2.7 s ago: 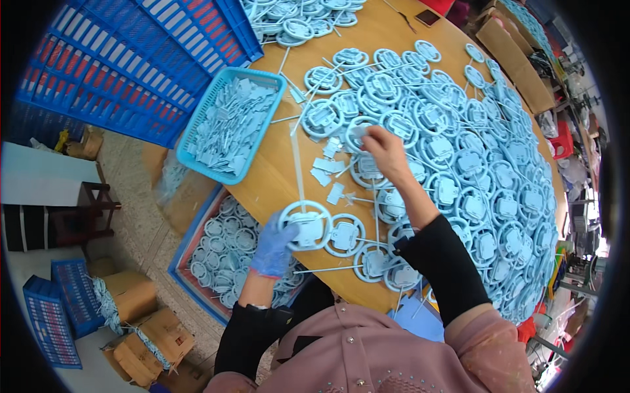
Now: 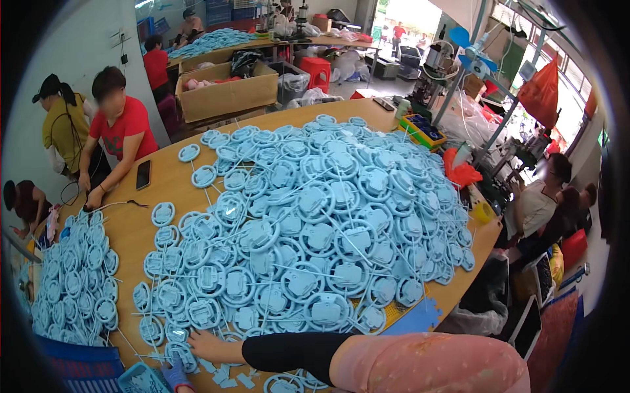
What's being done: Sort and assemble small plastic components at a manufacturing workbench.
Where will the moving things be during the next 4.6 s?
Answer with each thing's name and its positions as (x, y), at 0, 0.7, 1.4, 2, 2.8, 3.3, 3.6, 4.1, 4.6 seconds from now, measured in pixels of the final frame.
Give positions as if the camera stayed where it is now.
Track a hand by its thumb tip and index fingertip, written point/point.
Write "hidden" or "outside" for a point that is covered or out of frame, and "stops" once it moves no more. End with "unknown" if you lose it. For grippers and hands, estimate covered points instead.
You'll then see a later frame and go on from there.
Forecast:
light blue plastic ring with stem: (180, 357) hidden hidden hidden hidden (327, 345) (300, 359) (329, 257) hidden
left hand: (172, 353)/(163, 362) outside/(186, 391) (231, 349)/(235, 333) (398, 276)/(382, 264) (403, 299)/(386, 288) (345, 354)/(309, 343) (317, 361)/(284, 356) (343, 287)/(295, 271) (204, 381)/(185, 383)
right hand: (201, 354)/(195, 350) (200, 371)/(193, 364) (220, 351)/(214, 335) (393, 287)/(386, 284) (411, 299)/(397, 293) (340, 341)/(327, 328) (308, 354)/(302, 345) (338, 263)/(337, 255) (236, 349)/(224, 340)

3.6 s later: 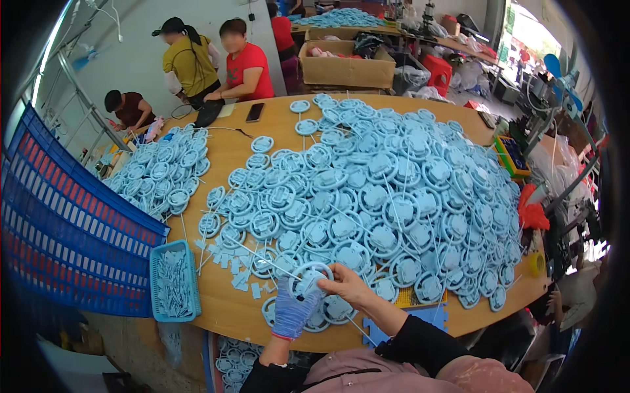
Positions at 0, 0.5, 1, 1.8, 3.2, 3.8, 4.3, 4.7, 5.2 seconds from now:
light blue plastic ring with stem: (311, 281) (381, 215) hidden hidden hidden hidden hidden hidden hidden
light blue plastic ring with stem: hidden hidden (231, 236) (228, 234) (320, 271) (352, 236) (344, 247) (337, 257) (329, 268)
small light blue plastic cover: hidden hidden hidden (258, 223) hidden hidden hidden hidden (330, 268)
left hand: (321, 288)/(301, 271) (377, 240)/(349, 210) (229, 276)/(212, 270) (230, 237)/(214, 227) (327, 285)/(331, 255) (352, 258)/(356, 231) (314, 265)/(315, 256) (314, 287)/(311, 265) (332, 273)/(323, 259)
right hand: (319, 280)/(321, 274) (385, 223)/(389, 218) (271, 253)/(267, 243) (255, 218)/(254, 218) (332, 271)/(331, 261) (362, 244)/(363, 226) (334, 266)/(334, 243) (328, 265)/(329, 248) (338, 267)/(338, 261)

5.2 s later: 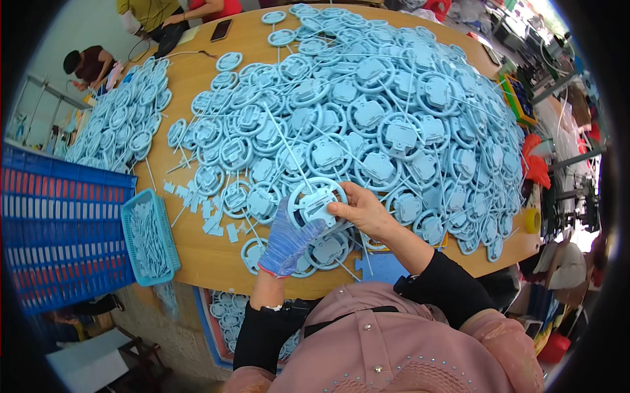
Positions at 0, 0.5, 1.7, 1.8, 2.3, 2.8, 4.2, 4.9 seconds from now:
light blue plastic ring with stem: (237, 198) (237, 198) (203, 191) (203, 196) (222, 250) (234, 234) (258, 235) (315, 197)
small light blue plastic cover: hidden hidden hidden hidden (214, 192) (225, 231) (257, 236) (314, 198)
left hand: (321, 215)/(309, 194) (330, 212)/(313, 194) (203, 193)/(178, 181) (202, 200)/(182, 189) (216, 258)/(217, 251) (226, 247)/(223, 234) (251, 230)/(247, 225) (274, 204)/(268, 199)
right hand: (328, 206)/(327, 196) (333, 206)/(333, 198) (226, 201)/(225, 194) (226, 200)/(225, 193) (218, 191)/(216, 185) (230, 233)/(220, 225) (263, 234)/(265, 224) (327, 189)/(332, 179)

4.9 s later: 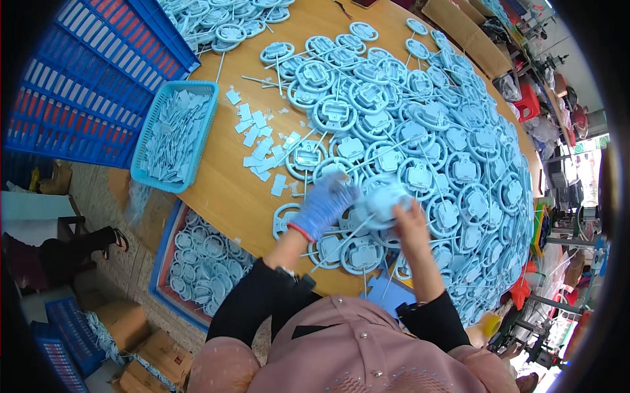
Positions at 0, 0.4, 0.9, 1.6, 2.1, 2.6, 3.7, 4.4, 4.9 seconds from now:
light blue plastic ring with stem: (307, 159) (307, 157) (254, 142) (236, 224) (240, 203) (269, 164) (411, 146) hidden hidden
light blue plastic ring with stem: (334, 114) (334, 114) (334, 114) (334, 114) (334, 114) (334, 114) (334, 114) (313, 118) (211, 211)
small light blue plastic cover: (279, 185) (279, 185) (279, 185) (285, 187) (283, 177) (292, 167) (407, 152) hidden hidden
left hand: (354, 188)/(342, 177) (304, 175)/(328, 145) (273, 170)/(256, 123) (237, 229)/(234, 217) (238, 205)/(233, 191) (260, 170)/(259, 155) (343, 141)/(318, 118) (315, 116)/(302, 108) (211, 224)/(208, 209)
right hand: (404, 206)/(407, 198) (369, 204)/(372, 181) (342, 182)/(338, 156) (283, 199)/(283, 182) (285, 194)/(286, 185) (296, 162)/(293, 165) (422, 158)/(418, 156) (319, 167)/(314, 156) (282, 110)/(283, 108)

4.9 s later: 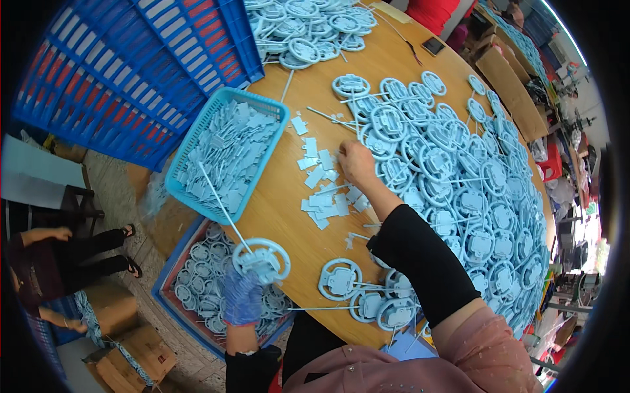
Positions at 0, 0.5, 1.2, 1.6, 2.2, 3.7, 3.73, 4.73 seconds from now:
light blue plastic ring with stem: (261, 261) (273, 282) (367, 341) (415, 351) (380, 367) (314, 219) (321, 215) (412, 224)
small light blue plastic cover: hidden hidden hidden hidden hidden (373, 213) (383, 217) (410, 227)
left hand: (256, 273)/(249, 251) (268, 287)/(263, 270) (346, 334)/(360, 319) (413, 345)/(416, 331) (368, 359)/(377, 347) (308, 222)/(308, 205) (314, 220)/(313, 202) (410, 237)/(396, 207)
right hand: (342, 153)/(343, 151) (343, 156)/(344, 156) (488, 359)/(487, 358) (449, 390)/(446, 389) (441, 354)/(443, 348) (383, 218)/(372, 206) (395, 220)/(382, 209) (423, 232)/(420, 218)

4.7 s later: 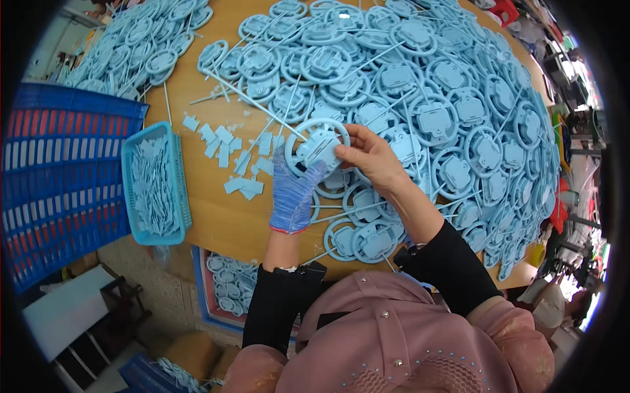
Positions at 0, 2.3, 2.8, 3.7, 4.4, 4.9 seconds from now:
light blue plastic ring with stem: (213, 56) (213, 56) (222, 56) (255, 284) (252, 189) (285, 166)
left hand: (322, 162)/(295, 139) (222, 100)/(203, 73) (235, 65)/(212, 51) (258, 285)/(250, 256) (255, 196)/(250, 180) (284, 170)/(280, 155)
right hand: (335, 149)/(334, 132) outside (340, 113)/(325, 79) (260, 226)/(259, 214) (277, 177)/(258, 167) (299, 164)/(299, 136)

